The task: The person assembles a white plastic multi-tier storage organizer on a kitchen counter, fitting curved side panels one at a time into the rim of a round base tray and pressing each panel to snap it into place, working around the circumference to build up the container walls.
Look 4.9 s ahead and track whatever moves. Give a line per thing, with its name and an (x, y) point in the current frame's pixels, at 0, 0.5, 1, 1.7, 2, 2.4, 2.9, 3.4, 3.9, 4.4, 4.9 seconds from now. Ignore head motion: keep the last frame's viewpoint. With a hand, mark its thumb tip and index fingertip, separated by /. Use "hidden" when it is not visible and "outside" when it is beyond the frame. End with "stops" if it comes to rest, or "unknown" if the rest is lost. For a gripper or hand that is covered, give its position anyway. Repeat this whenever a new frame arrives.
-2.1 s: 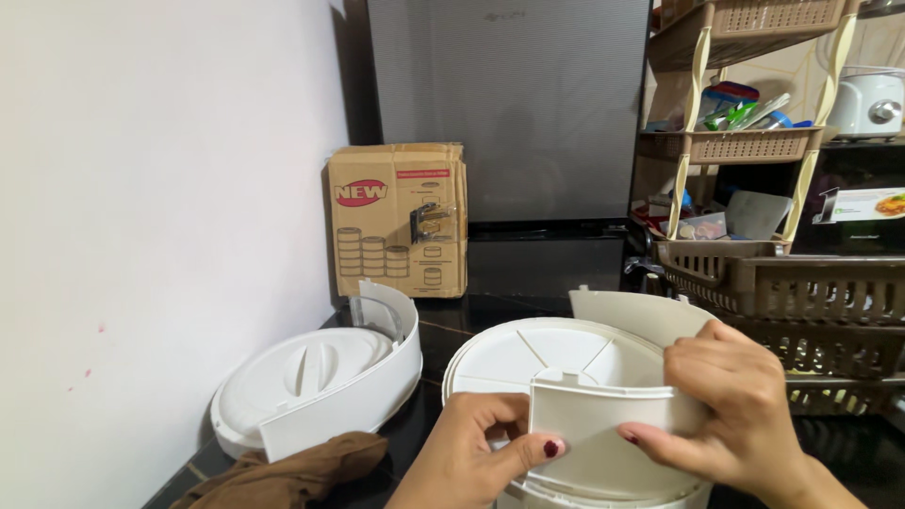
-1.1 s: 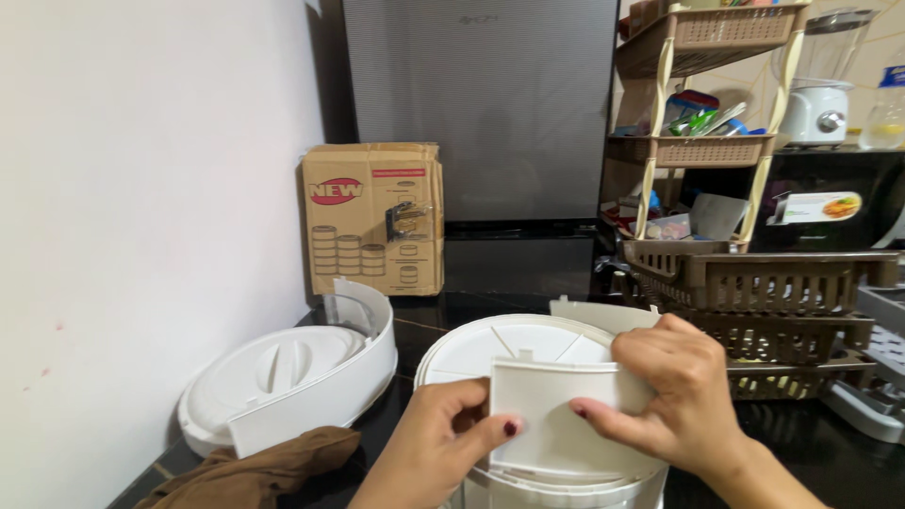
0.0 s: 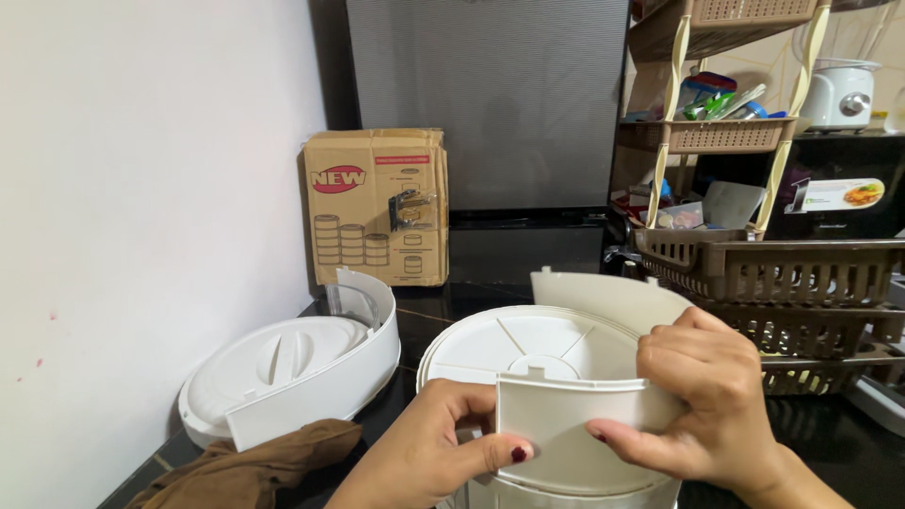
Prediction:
white curved plastic side panel: (597, 404) (590, 401) (604, 424) (610, 419) (617, 428) (617, 435) (598, 408) (591, 401) (598, 409) (670, 426) (627, 426)
white round organizer base with tray: (520, 353) (528, 350) (533, 363) outside outside outside outside outside (584, 508) stops
left hand: (532, 449)/(536, 441) (521, 447)/(532, 435) (528, 465)/(534, 459) (536, 462)/(539, 448) (539, 455)/(536, 437) (532, 448)/(542, 429) (527, 435)/(537, 425) (514, 457)/(481, 463) (521, 454)/(511, 339) (601, 461)/(572, 386) (528, 464)/(499, 390)
right hand: (596, 417)/(657, 393) (594, 425)/(649, 395) (600, 437)/(661, 408) (608, 428)/(662, 390) (612, 445)/(665, 406) (620, 454)/(660, 413) (601, 424)/(643, 394) (594, 412)/(640, 388) (581, 406)/(642, 399) (737, 443)/(719, 335) (704, 424)/(729, 363)

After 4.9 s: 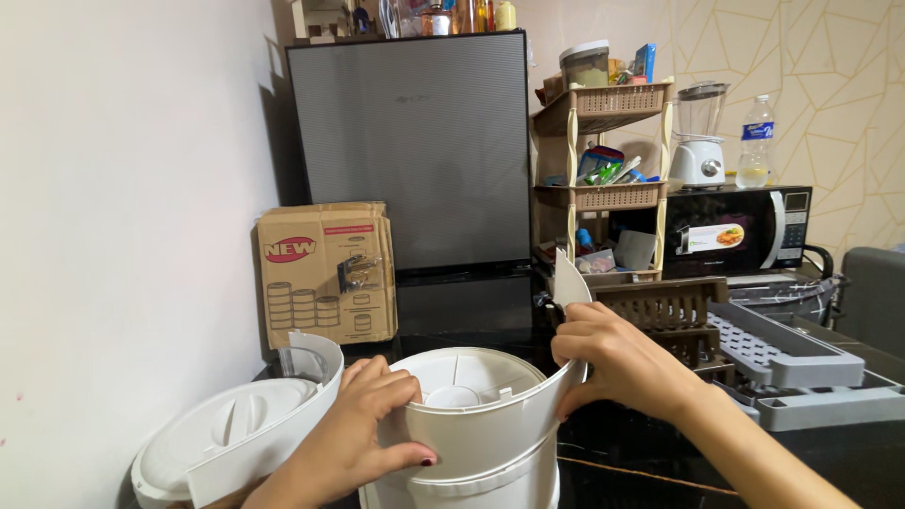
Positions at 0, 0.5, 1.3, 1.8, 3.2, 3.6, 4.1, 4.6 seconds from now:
white curved plastic side panel: (509, 427) (509, 422) (502, 429) (458, 426) (504, 439) stops
white round organizer base with tray: (478, 492) (478, 492) (478, 492) (466, 492) outside outside outside outside
left hand: (437, 467)/(416, 413) (443, 457)/(417, 410) (438, 462)/(415, 416) (400, 438)/(402, 382) (435, 470)/(446, 436) (436, 471)/(446, 435) (434, 474)/(443, 440) (434, 466)/(442, 432)
right hand: (563, 418)/(575, 371) (557, 420)/(559, 370) (551, 424)/(548, 369) (501, 459)/(516, 378) (593, 436)/(576, 371) (589, 439)/(575, 371) (587, 434)/(585, 372) (582, 434)/(578, 374)

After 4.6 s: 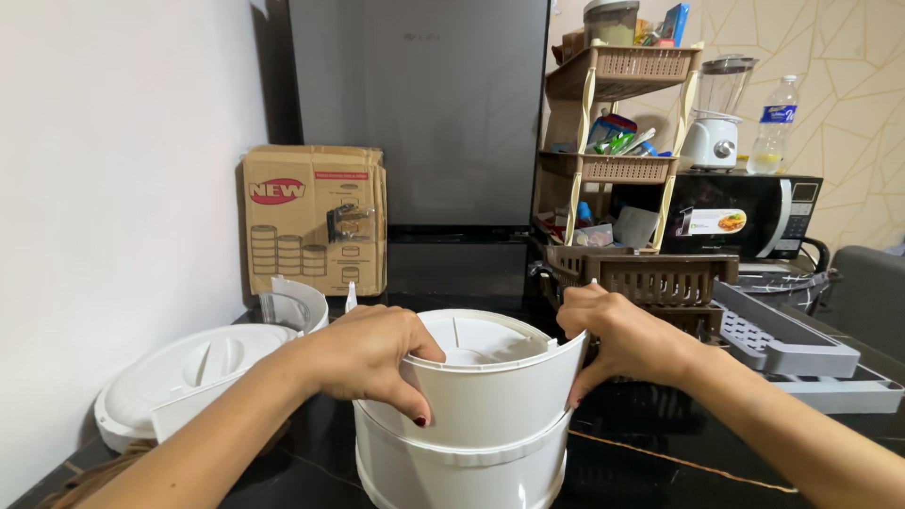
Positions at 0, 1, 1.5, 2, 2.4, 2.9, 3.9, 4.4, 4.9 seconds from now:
white curved plastic side panel: (492, 403) (473, 383) (468, 384) (449, 387) (421, 351) (419, 356) (423, 352) (484, 374) (481, 379)
white round organizer base with tray: (464, 472) (471, 456) (474, 453) (477, 452) (494, 453) (499, 462) (502, 451) (492, 453) (486, 453)
left hand: (419, 425)/(430, 391) (429, 402)/(432, 345) (416, 399)/(410, 354) (501, 387)/(502, 326) (563, 364)/(559, 341) (567, 345)/(566, 337) (579, 372)/(571, 340) (461, 395)/(471, 360) (449, 394)/(464, 357)
right hand: (575, 406)/(577, 345) (556, 371)/(553, 314) (581, 395)/(560, 383) (572, 401)/(555, 401) (569, 407)/(558, 401) (570, 408)/(558, 398) (576, 388)/(568, 392) (593, 389)/(575, 380) (592, 392)/(571, 387)

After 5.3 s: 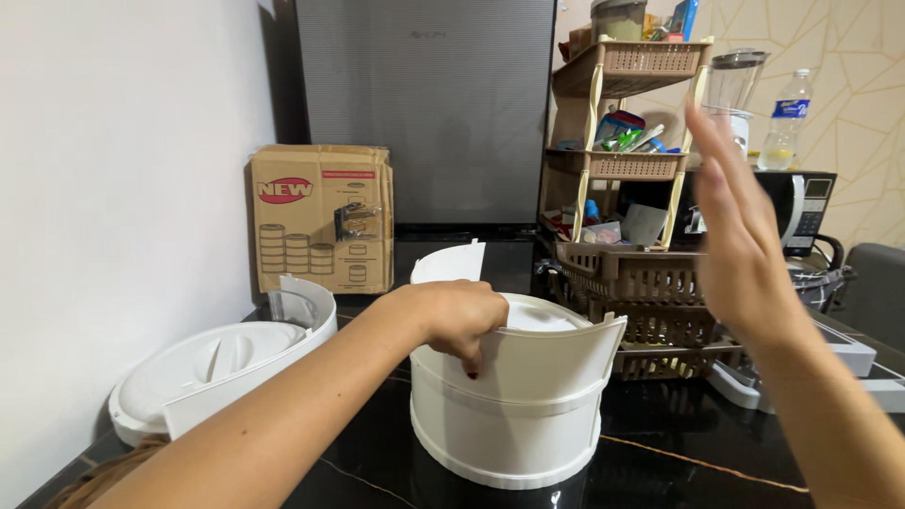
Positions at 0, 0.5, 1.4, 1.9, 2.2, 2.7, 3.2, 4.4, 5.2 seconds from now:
white curved plastic side panel: (503, 365) (501, 364) (418, 325) (418, 332) (412, 332) (414, 330) (411, 357) (487, 362) (447, 330)
white round organizer base with tray: (503, 433) (503, 433) (496, 442) (497, 442) (494, 442) (496, 447) (501, 459) (501, 435) (519, 436)
left hand: (469, 380)/(474, 348) (466, 379)/(470, 344) (525, 383)/(537, 349) (530, 376)/(541, 345) (533, 379)/(544, 345) (533, 373)/(536, 346) (561, 391)/(540, 351) (450, 379)/(473, 344) (572, 372)/(569, 338)
right hand: (712, 177)/(686, 127) (652, 279)/(620, 258) (556, 422)/(557, 392) (558, 419)/(560, 392) (555, 423)/(559, 395) (556, 424)/(558, 396) (556, 426)/(563, 402) (598, 384)/(588, 395) (615, 381)/(597, 372)

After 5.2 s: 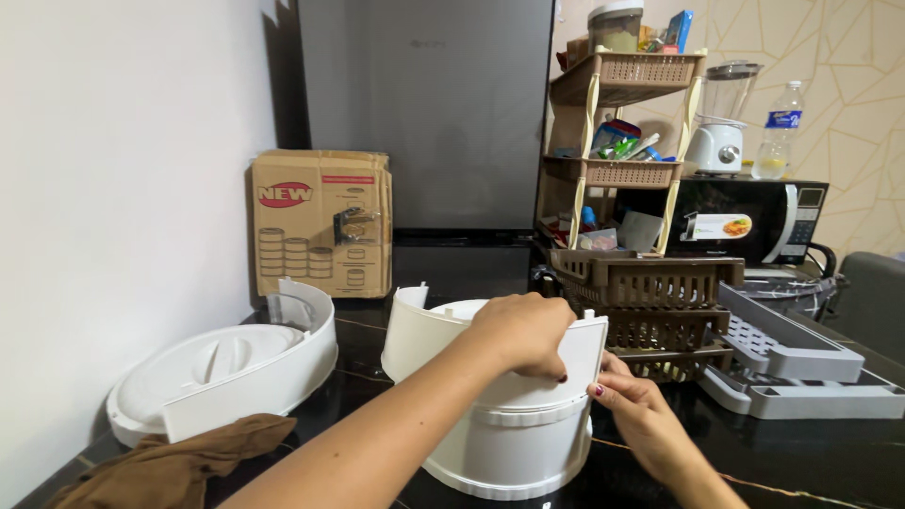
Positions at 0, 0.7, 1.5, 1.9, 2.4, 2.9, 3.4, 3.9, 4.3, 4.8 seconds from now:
white curved plastic side panel: (436, 339) (421, 357) (441, 340) (473, 380) (484, 395) (470, 394) (445, 389) (449, 397) (444, 395) (492, 383)
white round organizer base with tray: (506, 444) (507, 454) (507, 444) (491, 454) (486, 462) (482, 467) (483, 461) (483, 464) (477, 459) (482, 455)
left hand: (555, 382)/(553, 348) (553, 382)/(534, 355) (561, 384)/(548, 351) (522, 393)/(524, 351) (537, 408)/(543, 368) (535, 411)/(542, 368) (463, 398)/(496, 352) (467, 398)/(499, 361) (463, 400)/(484, 372) (460, 397)/(473, 372)
right hand: (600, 389)/(583, 381) (589, 381)/(584, 409) (586, 375)/(583, 401) (577, 409)/(562, 401) (574, 407)/(566, 413) (574, 413)/(565, 415) (574, 409)/(568, 414) (576, 413)/(569, 417) (570, 407)/(564, 411) (572, 382)/(567, 382)

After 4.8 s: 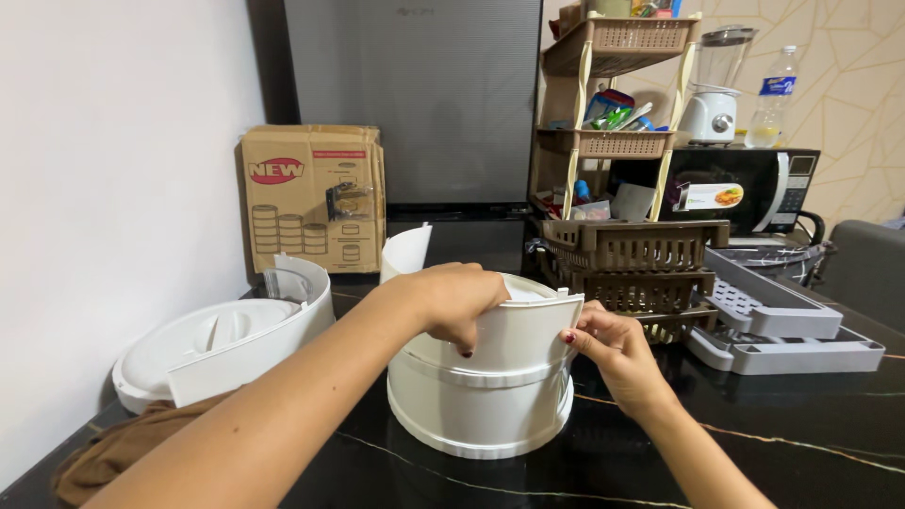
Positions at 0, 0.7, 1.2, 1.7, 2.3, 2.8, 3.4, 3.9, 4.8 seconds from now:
white curved plastic side panel: (489, 342) (464, 335) (467, 334) (486, 338) (478, 327) (466, 329) (460, 334) (472, 333) (453, 327)
white round organizer base with tray: (481, 407) (486, 406) (489, 406) (475, 397) (467, 395) (467, 398) (462, 397) (471, 396) (470, 398)
left hand: (459, 354)/(471, 331) (409, 330)/(442, 302) (411, 332)/(444, 301) (463, 343)/(485, 308) (453, 335)/(490, 286) (407, 328)/(429, 305) (405, 336)/(426, 309) (427, 328)/(443, 304) (389, 289)/(417, 288)
right hand: (567, 340)/(562, 341) (589, 335)/(574, 337) (596, 333)/(583, 337) (528, 328)/(546, 266) (519, 343)/(546, 289) (528, 344)/(551, 295) (529, 347)/(550, 296) (509, 330)/(526, 270) (475, 336)/(509, 300)

